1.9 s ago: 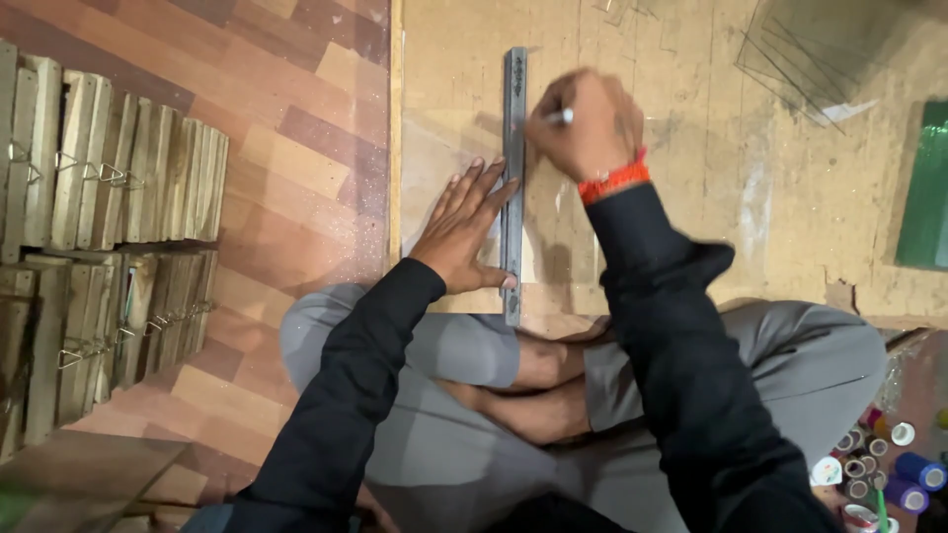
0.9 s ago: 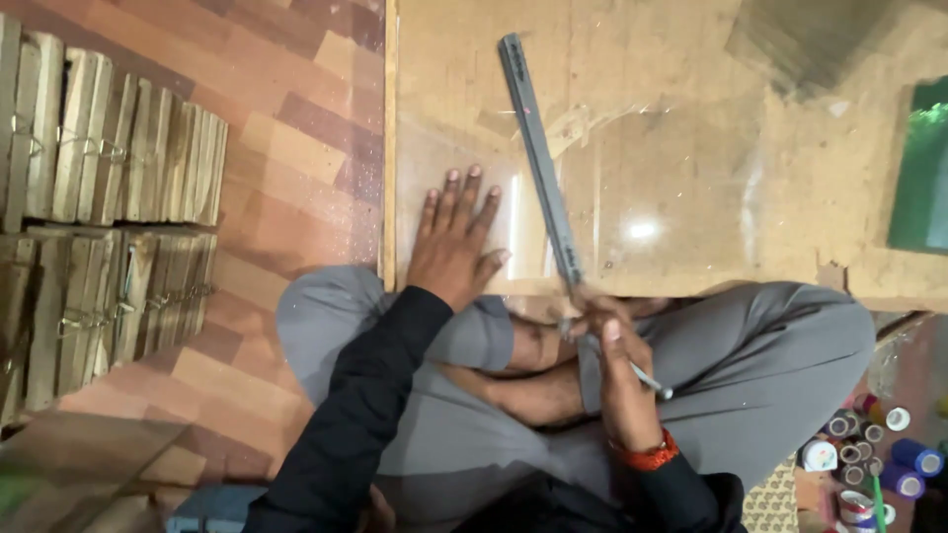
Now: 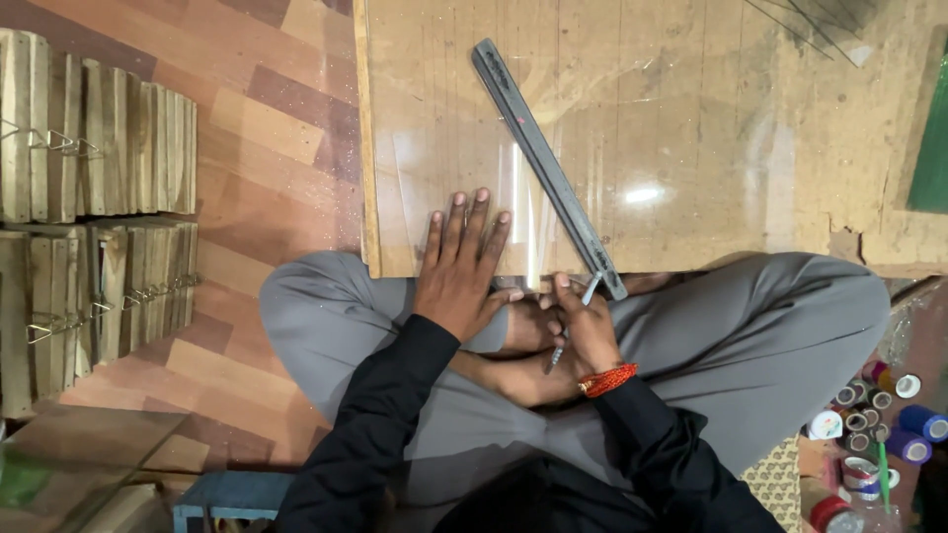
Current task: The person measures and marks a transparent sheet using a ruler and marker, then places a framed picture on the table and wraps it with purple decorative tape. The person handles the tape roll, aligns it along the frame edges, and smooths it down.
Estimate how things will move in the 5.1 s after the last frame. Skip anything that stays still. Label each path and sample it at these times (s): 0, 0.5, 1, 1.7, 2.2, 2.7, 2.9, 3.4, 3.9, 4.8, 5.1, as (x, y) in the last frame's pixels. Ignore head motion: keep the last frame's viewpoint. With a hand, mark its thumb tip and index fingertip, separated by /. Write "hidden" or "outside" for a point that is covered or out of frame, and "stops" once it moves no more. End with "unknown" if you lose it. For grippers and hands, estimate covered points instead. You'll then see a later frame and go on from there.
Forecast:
grey metal ruler: (550, 169) (550, 169) (550, 169) (550, 169) (550, 169) (550, 169) (453, 132) (491, 140) (495, 135) (498, 142) (499, 143)
pen-shaped glass cutter: (573, 321) (575, 298) (697, 211) (830, 121) (643, 188) (633, 198) (623, 205) (659, 201) (570, 264) (532, 103) (530, 79)
clear glass sheet: (578, 178) (651, 176) (651, 176) (547, 176) (521, 171) stops
small cut glass pane: hidden (449, 207) (604, 150) (813, 14) hidden hidden hidden hidden hidden hidden hidden
left hand: (519, 294)/(504, 211) (513, 300)/(504, 218) (555, 316)/(556, 272) (508, 269)/(493, 207) (445, 246)/(419, 191) (446, 242)/(415, 189) (473, 229)/(445, 139) (492, 246)/(495, 132) stops
right hand: (562, 275)/(546, 288) (537, 288)/(532, 279) (650, 199)/(650, 186) (799, 79)/(812, 59) (621, 198)/(635, 167) (618, 211)/(625, 186) (611, 218)/(619, 196) (644, 193)/(640, 183) (565, 255)/(552, 244) (513, 90)/(520, 77) (512, 75)/(518, 65)

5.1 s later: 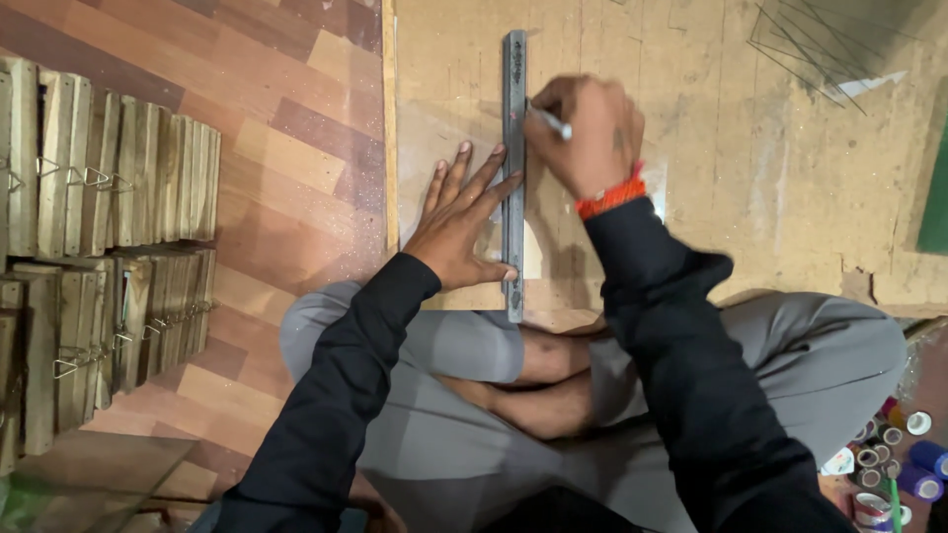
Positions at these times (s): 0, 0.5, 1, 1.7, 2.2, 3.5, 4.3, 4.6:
grey metal ruler: (514, 176) (516, 173) (577, 189) (637, 208) (637, 208) (637, 208) (664, 176) (675, 161)
pen-shaped glass cutter: (550, 121) (555, 299) (647, 368) (565, 357) (570, 357) (892, 136) (702, 193) (715, 220)
clear glass sheet: (530, 207) (530, 207) (531, 198) (532, 215) (603, 212) (618, 230) (583, 212) (558, 232)
small cut glass pane: hidden hidden hidden hidden (469, 212) (839, 34) hidden hidden
left hand: (509, 279)/(516, 174) (513, 277)/(519, 171) (547, 230)/(540, 150) (515, 323)/(515, 248) (515, 315)/(516, 245) (548, 300)/(541, 303) (511, 280)/(504, 282) (475, 264)/(469, 264)
right hand: (533, 117)/(538, 108) (530, 289)/(533, 277) (623, 322)/(590, 313) (556, 308)/(546, 318) (557, 308)/(544, 315) (882, 79)/(919, 55) (671, 196)/(691, 177) (680, 200)/(654, 171)

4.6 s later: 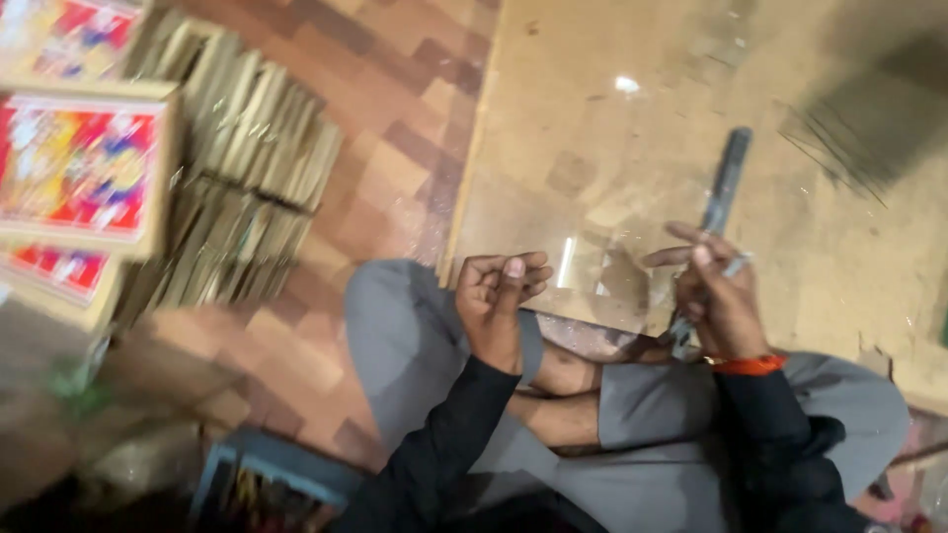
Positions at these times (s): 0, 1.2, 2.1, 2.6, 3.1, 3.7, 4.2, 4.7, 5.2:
grey metal ruler: (713, 230) (713, 230) (713, 230) (719, 229) (650, 216) (566, 211) (569, 208) (569, 205) (568, 199)
pen-shaped glass cutter: (726, 275) outside (594, 351) (716, 301) (625, 304) (668, 325) (602, 313) (584, 272) (603, 175)
right hand: (695, 251)/(679, 228) outside (555, 359)/(556, 339) (679, 320)/(722, 284) (599, 316)/(631, 262) (713, 306)/(657, 302) (621, 311)/(601, 302) (575, 270)/(582, 256) (592, 171)/(600, 161)

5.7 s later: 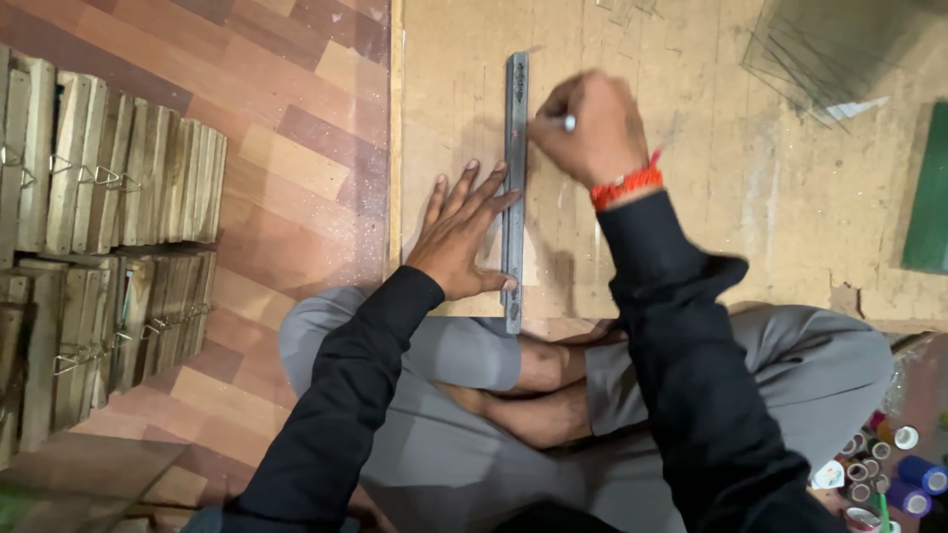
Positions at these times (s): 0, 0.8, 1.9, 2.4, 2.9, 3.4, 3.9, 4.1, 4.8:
grey metal ruler: (514, 192) (521, 211) (660, 276) (660, 276) (660, 276) (660, 276) (660, 276) (660, 276) (523, 209)
pen-shaped glass cutter: (554, 121) (552, 318) (564, 374) (598, 347) (780, 222) (839, 190) (673, 215) (688, 224) (667, 286)
clear glass sheet: (585, 222) (585, 222) (601, 241) (682, 247) (698, 247) (618, 236) (527, 219) stops
small cut glass pane: hidden hidden hidden (494, 246) (793, 105) (834, 66) hidden hidden hidden
left hand: (511, 291)/(515, 191) (510, 278)/(515, 183) (518, 326)/(529, 257) (541, 332)/(544, 263) (587, 306)/(587, 255) (559, 279)/(560, 211) (440, 266)/(443, 195) (451, 257)/(446, 185) (510, 286)/(511, 175)
right hand: (533, 131)/(545, 123) (542, 314)/(543, 292) (574, 315)/(556, 331) (561, 321)/(550, 305) (788, 160)/(790, 156) (822, 139)/(819, 125) (652, 234)/(660, 207) (658, 237)/(658, 200) (700, 249)/(643, 241)

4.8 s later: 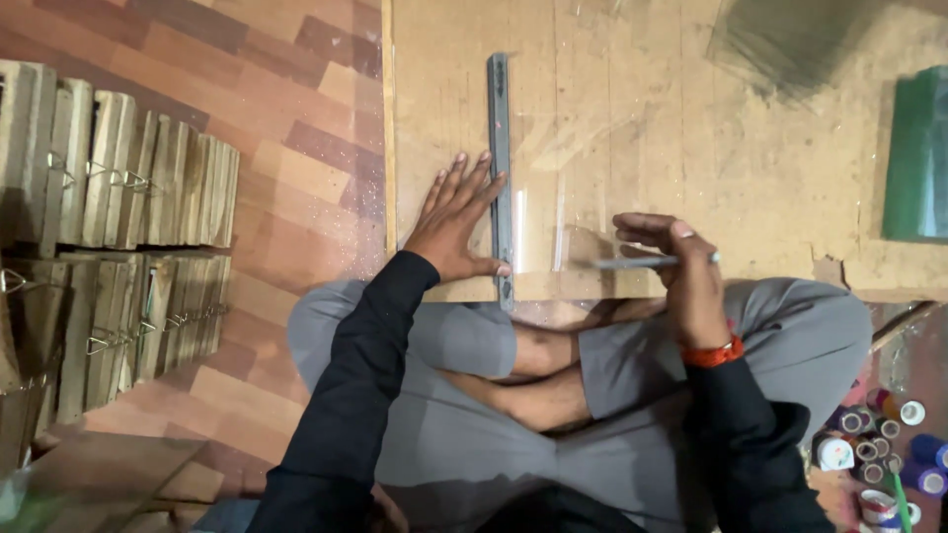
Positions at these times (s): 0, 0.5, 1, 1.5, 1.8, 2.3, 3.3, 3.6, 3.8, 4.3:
grey metal ruler: (501, 182) (501, 182) (496, 180) (493, 175) (494, 175) (498, 178) (586, 227) stops
pen-shaped glass cutter: (652, 262) (553, 296) (535, 222) (530, 141) (535, 101) (533, 310) (545, 388) (541, 380) (545, 386) (590, 307)
clear glass sheet: (518, 210) (518, 210) (518, 210) (518, 210) (518, 210) (518, 210) (547, 242) (541, 242) (602, 242) (612, 240)
small cut glass pane: hidden hidden hidden hidden hidden hidden hidden hidden (476, 239) (499, 226)
left hand: (507, 277)/(501, 171) (506, 281)/(503, 173) (507, 278)/(503, 173) (508, 277)/(503, 173) (508, 277)/(504, 173) (508, 274)/(506, 171) (509, 321)/(515, 244) (512, 327)/(514, 247) (515, 324)/(514, 245) (541, 313)/(534, 247)
right hand: (678, 222)/(627, 223) (560, 292)/(552, 285) (527, 224)/(530, 207) (521, 138)/(525, 126) (517, 109)/(525, 104) (518, 302)/(524, 285) (564, 320)/(537, 331) (560, 308)/(539, 324) (561, 316)/(534, 328) (563, 276)/(559, 256)

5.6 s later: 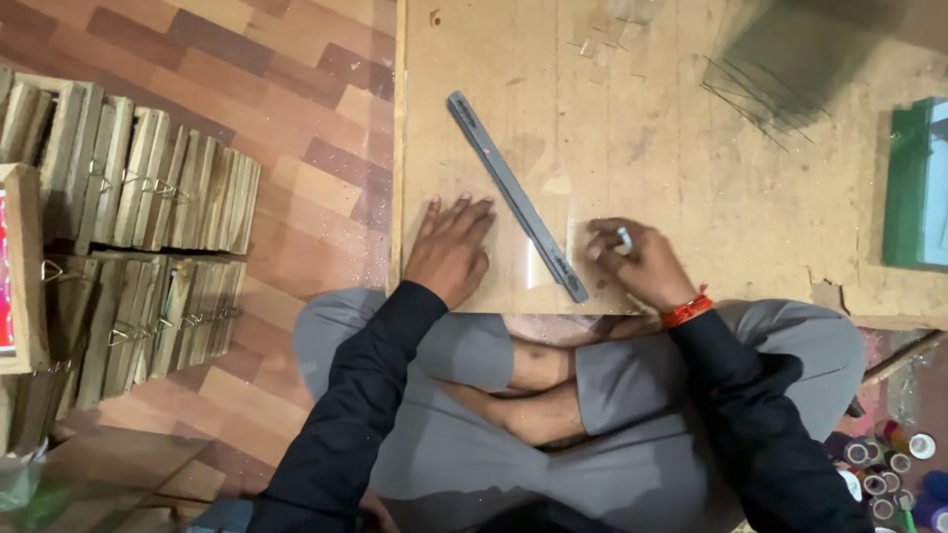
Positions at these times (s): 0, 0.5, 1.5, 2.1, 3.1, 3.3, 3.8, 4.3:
grey metal ruler: (517, 197) (517, 197) (502, 199) (504, 197) (506, 200) (504, 200) (506, 197) (554, 221)
pen-shaped glass cutter: (622, 240) (558, 264) (547, 273) (547, 325) (532, 173) (531, 147) (533, 323) (621, 351)
clear glass sheet: (526, 244) (481, 247) (468, 230) stops
left hand: (480, 255)/(488, 216) (448, 245)/(441, 207) (503, 296)/(505, 200) (509, 303)/(506, 200) (510, 302)/(506, 205) (511, 302)/(506, 204) (510, 300)/(508, 201) (523, 274)/(508, 201)
right hand: (598, 250)/(594, 225) (529, 274)/(527, 252) (540, 263)/(524, 260) (543, 322)/(541, 305) (517, 169)/(523, 156) (514, 150)/(523, 144) (513, 310)/(519, 300) (614, 313)/(579, 314)

